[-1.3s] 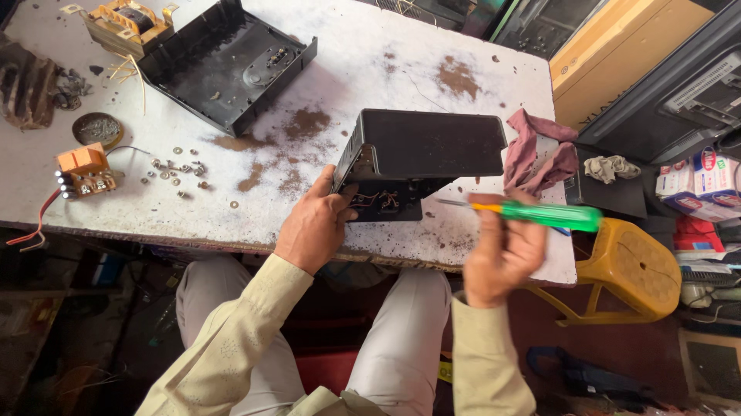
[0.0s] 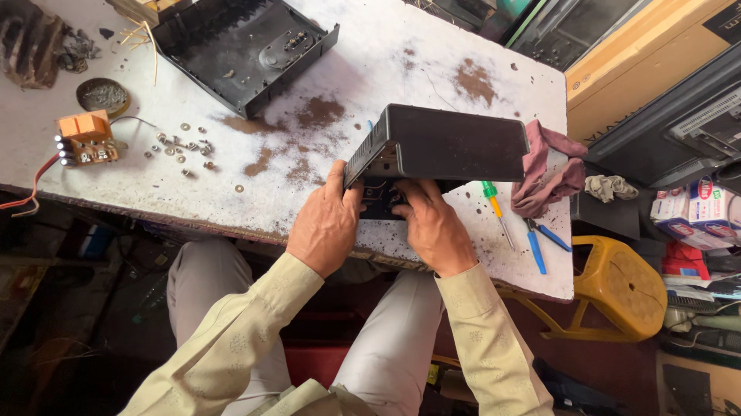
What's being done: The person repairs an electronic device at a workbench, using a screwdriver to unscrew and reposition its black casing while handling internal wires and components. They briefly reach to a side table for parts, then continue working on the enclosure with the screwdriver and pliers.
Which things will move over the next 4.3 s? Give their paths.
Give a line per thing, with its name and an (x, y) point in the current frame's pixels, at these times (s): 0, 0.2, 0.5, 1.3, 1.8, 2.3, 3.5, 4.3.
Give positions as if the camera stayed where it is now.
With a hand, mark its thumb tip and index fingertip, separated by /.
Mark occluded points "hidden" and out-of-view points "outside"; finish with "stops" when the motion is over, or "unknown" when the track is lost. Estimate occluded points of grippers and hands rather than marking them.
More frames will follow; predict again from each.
black perforated casing: (438, 159) (437, 158) (433, 157) (415, 138) (389, 122) stops
small black socket: (404, 202) (405, 203) (453, 223) stops
small black socket with orange wires: (372, 194) (372, 194) (372, 194) (358, 208) (308, 189) (307, 180) stops
left hand: (356, 207)/(355, 181) (357, 207)/(355, 181) (356, 205)/(354, 178) (347, 222)/(356, 196) (302, 199)/(295, 184) (305, 194)/(298, 169) (360, 191)/(362, 181) (360, 185)/(368, 171)
right hand: (407, 208)/(399, 186) (410, 214)/(410, 189) (456, 232)/(457, 210) (435, 158)/(436, 157) (423, 137)/(430, 150) (417, 156)/(416, 141) (388, 192)/(380, 184) (392, 190)/(381, 179)

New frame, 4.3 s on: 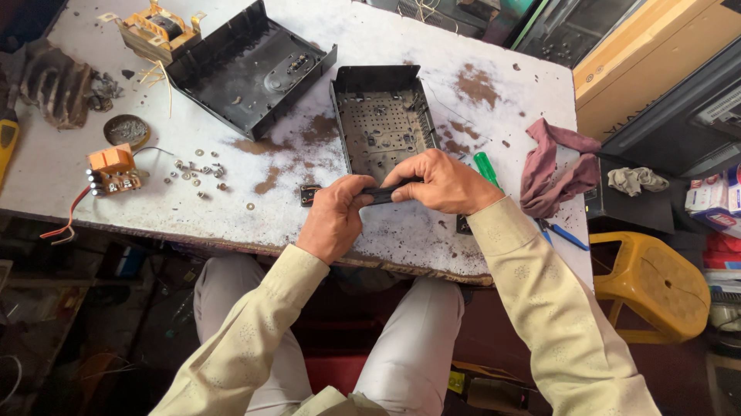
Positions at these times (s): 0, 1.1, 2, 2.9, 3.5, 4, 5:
black perforated casing: (386, 132) (384, 134) (382, 137) (443, 159) (555, 274) (548, 314) (556, 298)
left hand: (365, 196)/(371, 182) (353, 220)/(352, 194) (361, 238)/(353, 206) (386, 255)/(385, 208) (432, 303)/(451, 280) (445, 309)/(460, 297) (440, 310)/(439, 297)
right hand: (396, 199)/(385, 189) (379, 201)/(395, 185) (377, 209)/(388, 196) (436, 254)/(460, 227) (552, 299)/(574, 287) (553, 342)/(589, 335) (557, 327)/(603, 326)

